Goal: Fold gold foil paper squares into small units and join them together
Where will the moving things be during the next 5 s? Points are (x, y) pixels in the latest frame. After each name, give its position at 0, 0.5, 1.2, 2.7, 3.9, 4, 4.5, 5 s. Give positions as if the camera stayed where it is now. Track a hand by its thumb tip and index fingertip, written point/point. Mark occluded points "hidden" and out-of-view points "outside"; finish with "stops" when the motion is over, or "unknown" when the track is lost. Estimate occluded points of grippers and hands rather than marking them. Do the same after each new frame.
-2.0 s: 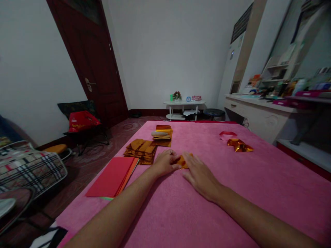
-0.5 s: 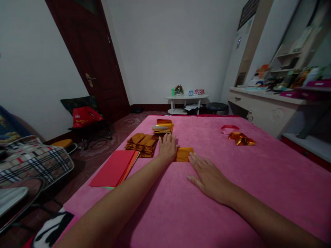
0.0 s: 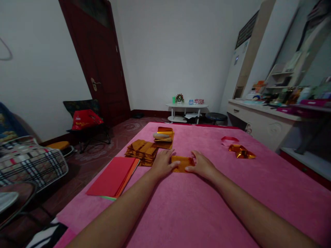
gold foil paper square with white back: (183, 164) (183, 160) (184, 158) (182, 150) (183, 149) (182, 149) (188, 154) (185, 157)
left hand: (180, 163)/(176, 150) (178, 157)/(175, 146) (177, 153)/(177, 155) (182, 153)/(180, 154) (180, 154)/(177, 161) (179, 154)/(177, 161) (182, 158)/(178, 167) (183, 155)/(183, 166)
right hand: (187, 166)/(190, 151) (189, 159)/(189, 156) (192, 154)/(190, 155) (196, 150)/(194, 158) (193, 152)/(194, 159) (193, 152)/(193, 157) (193, 152)/(191, 154) (191, 154)/(189, 155)

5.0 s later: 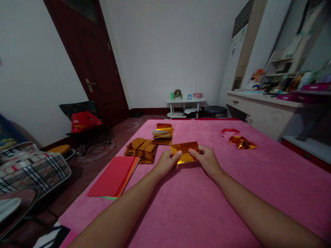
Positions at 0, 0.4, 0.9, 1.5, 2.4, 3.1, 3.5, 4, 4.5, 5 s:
gold foil paper square with white back: (185, 152) (186, 144) (189, 154) (186, 167) (189, 163) (201, 154) (199, 158) (198, 158) (198, 159) (184, 156)
left hand: (183, 151)/(183, 162) (183, 148)/(185, 161) (187, 153)/(188, 159) (185, 150)/(185, 153) (178, 152)/(179, 155) (178, 148)/(177, 154) (185, 151)/(186, 152) (184, 151)/(186, 151) (186, 157)/(184, 146) (176, 150)/(176, 155)
right hand: (190, 149)/(189, 150) (184, 149)/(186, 162) (196, 143)/(194, 146) (187, 152)/(185, 153) (190, 150)/(190, 151) (199, 146)/(202, 151) (196, 149)/(199, 153) (194, 151)/(197, 154) (194, 151)/(198, 155) (201, 142)/(199, 142)

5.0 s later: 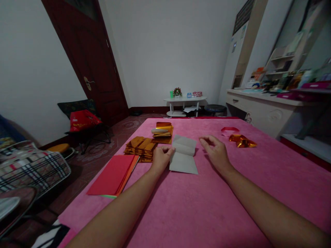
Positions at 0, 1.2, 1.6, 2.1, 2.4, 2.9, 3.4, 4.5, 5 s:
gold foil paper square with white back: (184, 154) (182, 146) (183, 144) (182, 145) (183, 146) (182, 143) (183, 145) (183, 147) (184, 149)
left hand: (176, 148)/(175, 154) (175, 148)/(175, 149) (174, 145)/(177, 147) (180, 151)/(177, 146) (179, 150)/(177, 148) (178, 147)/(176, 153) (183, 151)/(182, 151) (175, 146)/(174, 145) (181, 151)/(180, 149)
right hand: (201, 141)/(198, 140) (188, 152)/(190, 155) (189, 151)/(192, 151) (191, 148)/(195, 141) (192, 147)/(192, 148) (191, 147)/(191, 151) (192, 147)/(194, 153) (185, 156)/(186, 158) (196, 140)/(189, 145)

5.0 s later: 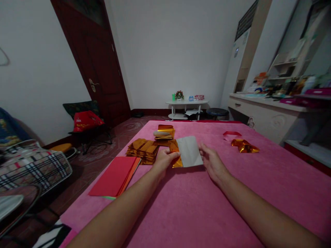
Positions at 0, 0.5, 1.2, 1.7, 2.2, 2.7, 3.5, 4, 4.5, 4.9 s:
gold foil paper square with white back: (186, 152) (193, 164) (191, 161) (187, 159) (184, 156) (185, 156) (186, 158) (188, 147) (185, 154) (181, 156)
right hand: (198, 144)/(191, 148) (194, 150)/(194, 153) (197, 147)/(197, 153) (197, 151)/(194, 144) (194, 159)/(190, 150) (193, 153)/(190, 150) (190, 161)/(186, 152) (194, 151)/(190, 151) (193, 151)/(188, 155) (188, 162)/(184, 162)

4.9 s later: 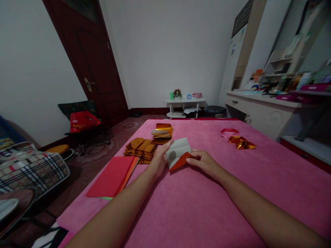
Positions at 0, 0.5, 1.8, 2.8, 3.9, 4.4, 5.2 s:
gold foil paper square with white back: (178, 154) (179, 151) (184, 152) (183, 154) (183, 156) (184, 156) (188, 156)
left hand: (171, 143)/(177, 140) (175, 154)/(173, 137) (178, 151)/(168, 139) (198, 176)/(201, 166) (190, 181)/(190, 165) (181, 181)/(182, 167) (187, 149)/(187, 141)
right hand: (186, 160)/(182, 160) (188, 155)/(187, 157) (193, 148)/(191, 149) (197, 158)/(196, 163) (184, 178)/(185, 159) (183, 182)/(183, 162) (194, 175)/(193, 159)

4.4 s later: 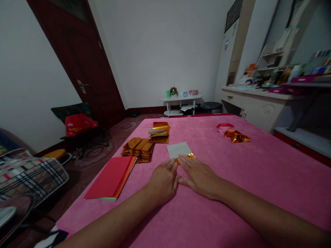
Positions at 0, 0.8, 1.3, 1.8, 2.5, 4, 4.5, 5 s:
left hand: (178, 177)/(180, 164) (184, 146)/(184, 138) (176, 148)/(177, 139) (187, 167)/(187, 156) (176, 141)/(177, 143) (176, 146)/(169, 136) (179, 149)/(178, 141) (181, 154)/(180, 145)
right hand: (180, 178)/(180, 159) (192, 171)/(190, 155) (184, 173)/(182, 157) (194, 165)/(186, 152) (188, 143)/(185, 143) (194, 147)/(195, 141) (191, 151)/(190, 144) (191, 152)/(190, 145)

